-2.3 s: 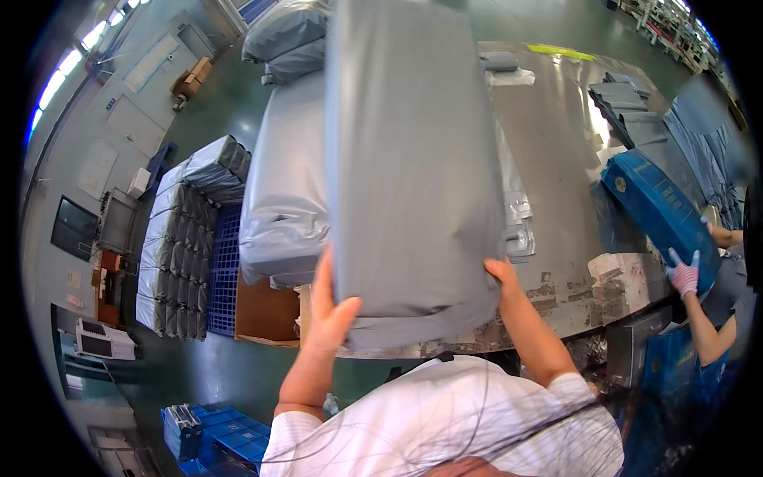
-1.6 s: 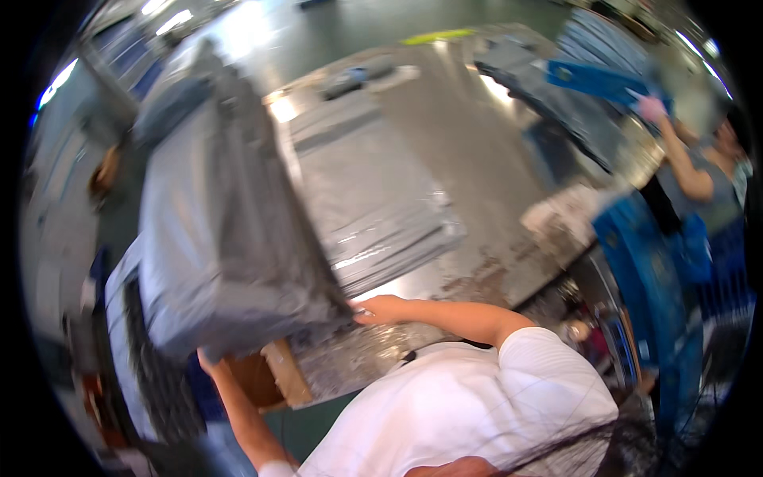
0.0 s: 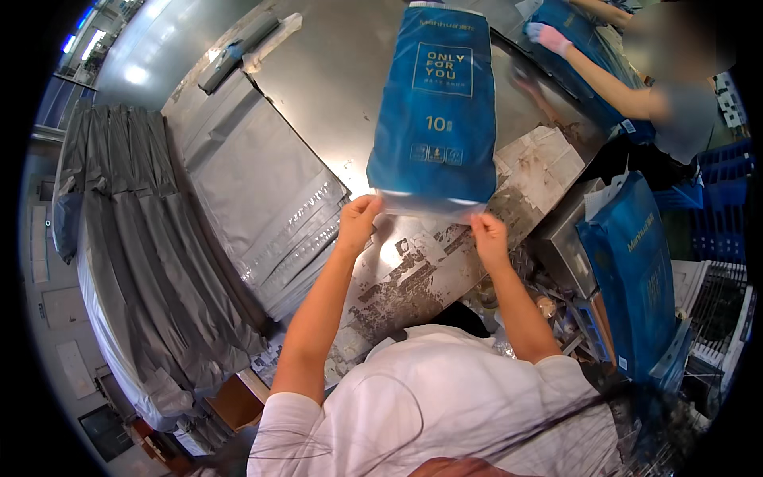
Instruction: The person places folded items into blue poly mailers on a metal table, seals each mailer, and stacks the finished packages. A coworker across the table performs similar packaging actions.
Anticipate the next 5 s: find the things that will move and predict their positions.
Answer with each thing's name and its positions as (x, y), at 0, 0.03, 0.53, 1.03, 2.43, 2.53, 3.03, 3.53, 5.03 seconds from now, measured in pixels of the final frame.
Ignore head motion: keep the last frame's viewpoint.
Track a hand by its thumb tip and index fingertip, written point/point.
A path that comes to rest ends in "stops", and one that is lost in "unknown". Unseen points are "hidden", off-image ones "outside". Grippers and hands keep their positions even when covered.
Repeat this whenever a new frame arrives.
blue Manhua tissue pack: (436, 107) (439, 108) (432, 223) (318, 280) (332, 299) (332, 299) hidden hidden hidden
gray poly mailer: (256, 179) (256, 179) (256, 179) (256, 179) (262, 187) (259, 179) (320, 248) (283, 209) (282, 248)
left hand: (378, 199)/(384, 204) (375, 195)/(382, 200) (345, 300)/(348, 309) (331, 402)/(326, 402) (241, 257)/(237, 251) (244, 257)/(246, 252) (351, 368)/(347, 363) (320, 336)/(321, 342) (290, 362)/(288, 359)
right hand: (476, 219)/(471, 222) (482, 215)/(476, 220) (557, 208)/(513, 206) (404, 297)/(385, 276) (315, 182)/(316, 179) (322, 186)/(323, 182) (439, 321)/(441, 313) (425, 298)/(432, 299) (399, 285)/(411, 282)

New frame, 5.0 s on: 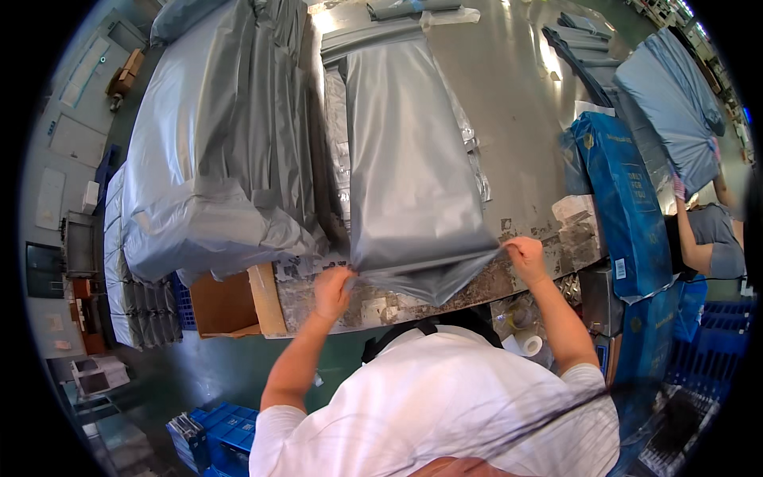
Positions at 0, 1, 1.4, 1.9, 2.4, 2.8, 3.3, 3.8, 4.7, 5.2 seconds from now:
gray poly mailer: (411, 167) (413, 171) (143, 150) (140, 128) (132, 137) stops
blue Manhua tissue pack: (622, 203) (622, 203) (622, 203) (622, 203) (622, 203) (622, 163) (572, 142) (570, 118) (442, 178) (420, 218)
left hand: (350, 277)/(349, 273) (391, 281)/(366, 233) (114, 316)/(113, 263) (96, 202)/(117, 183) (319, 313)/(319, 318) (448, 245)/(448, 237) (503, 172)/(495, 165) (526, 115)/(524, 124) (397, 257)/(390, 231) (364, 268)/(365, 255)
right hand: (505, 246)/(514, 248) (492, 248)/(471, 244) (306, 138)/(308, 76) (180, 150)/(199, 108) (608, 216)/(619, 219) (608, 118)/(614, 121) (608, 147)/(601, 156) (613, 152)/(590, 148) (508, 238)/(489, 224) (500, 264)/(491, 261)

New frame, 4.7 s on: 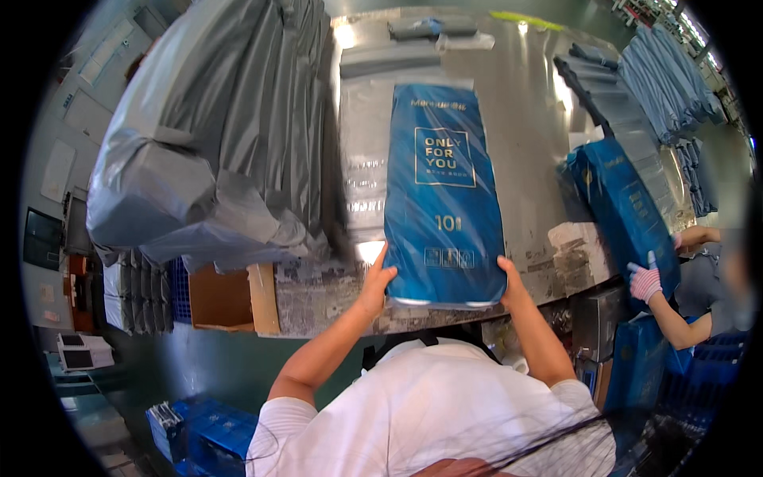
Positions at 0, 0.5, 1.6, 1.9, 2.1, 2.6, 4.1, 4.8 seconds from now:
blue Manhua tissue pack: (442, 197) (419, 233) (419, 233) (419, 233) hidden hidden hidden hidden
gray poly mailer: (370, 143) (370, 143) (397, 100) (407, 129) (422, 199) (419, 163) (419, 175) (418, 186)
left hand: (394, 266)/(390, 242) (362, 276)/(364, 264) (351, 162)/(350, 159) (361, 222)/(360, 225) (376, 329)/(378, 322) (374, 289)/(367, 295) (358, 267)/(363, 262) (364, 259)/(363, 259)
right hand: (500, 257)/(484, 243) (492, 283)/(484, 280) (457, 151)/(456, 149) (465, 221)/(469, 222) (477, 325)/(477, 321) (489, 318)/(499, 323) (494, 256)/(496, 255) (472, 254)/(478, 244)

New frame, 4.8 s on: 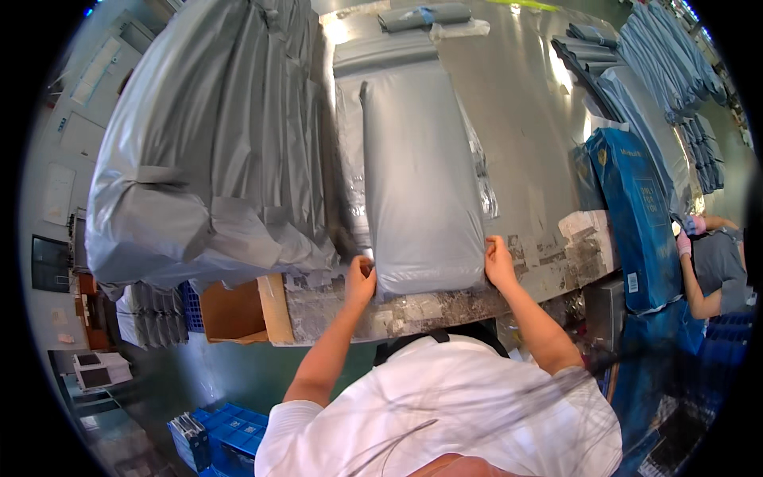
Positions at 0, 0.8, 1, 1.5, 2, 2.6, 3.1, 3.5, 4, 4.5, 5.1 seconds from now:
gray poly mailer: (421, 185) (279, 50) (92, 87) (117, 115) (127, 74) hidden hidden hidden hidden hidden hidden
blue Manhua tissue pack: (634, 215) (634, 215) (634, 215) (634, 215) (643, 198) (608, 176) (566, 116) (579, 125) (437, 218) (432, 239) (432, 239)
gray poly mailer: hidden hidden (398, 124) (398, 124) (398, 124) (398, 124) (398, 124) (398, 124) (398, 124) (394, 103) (397, 102)
left hand: (371, 264)/(370, 263) (247, 399)/(70, 264) unknown
right hand: (481, 250)/(487, 239) (467, 113)/(413, 90) unknown

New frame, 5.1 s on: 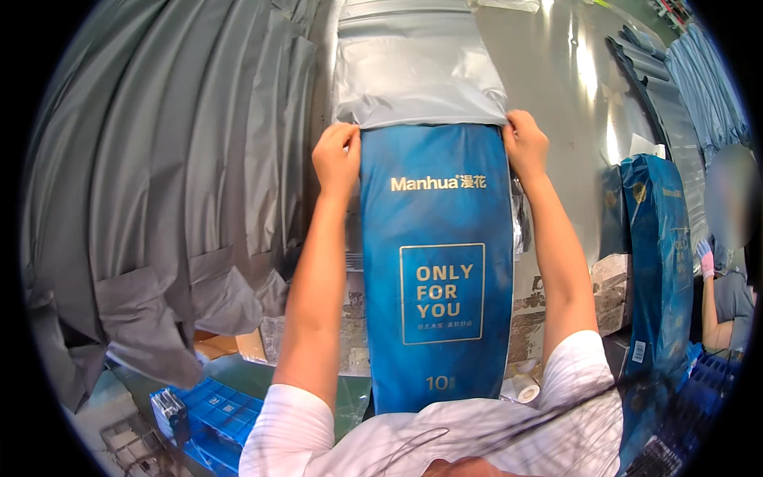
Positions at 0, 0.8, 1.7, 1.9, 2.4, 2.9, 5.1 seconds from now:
gray poly mailer: (417, 78) (442, 227) (436, 190) (442, 187) (445, 192) (436, 221) hidden
left hand: (356, 133)/(355, 128) (377, 387)/(377, 383) (373, 332)/(376, 332) (365, 336)/(369, 335) (357, 317)/(367, 312) (358, 327)/(358, 337) unknown
right hand: (507, 127)/(507, 122) (501, 387)/(500, 381) (405, 333)/(404, 333) (509, 389)/(510, 383) (525, 312)/(525, 306) (500, 328)/(501, 340) (662, 274)/(673, 270)

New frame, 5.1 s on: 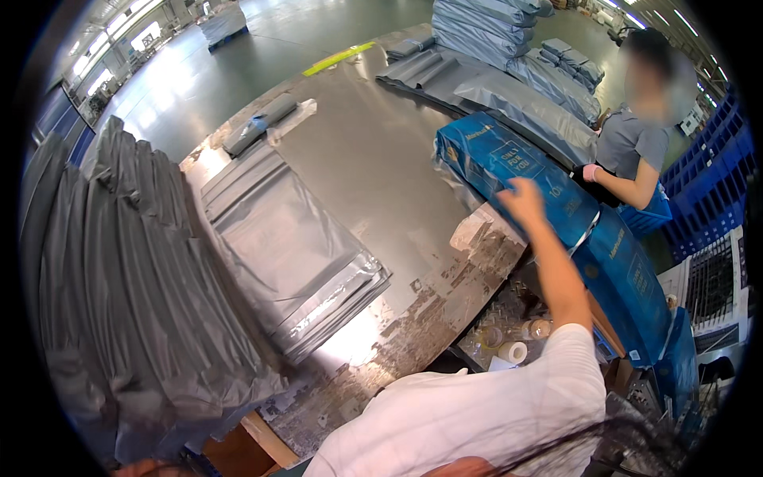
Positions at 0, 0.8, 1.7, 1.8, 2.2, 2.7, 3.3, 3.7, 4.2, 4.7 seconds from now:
blue Manhua tissue pack: (515, 176) (443, 174) (376, 215) (355, 231) (339, 333) (340, 346) (338, 346) (338, 346) (338, 346) hidden
gray poly mailer: (292, 250) (292, 250) (292, 250) (292, 250) (292, 250) (292, 250) (288, 235) (298, 256) (346, 322) (318, 272)
right hand: (496, 197)/(508, 184) (477, 157)/(481, 164) (410, 149)/(392, 167) (389, 163)/(370, 182) (400, 328)/(394, 302) (432, 363)/(412, 336) (348, 243)/(352, 239) (364, 258)/(359, 252) (447, 372)/(446, 369) (425, 333)/(436, 332)

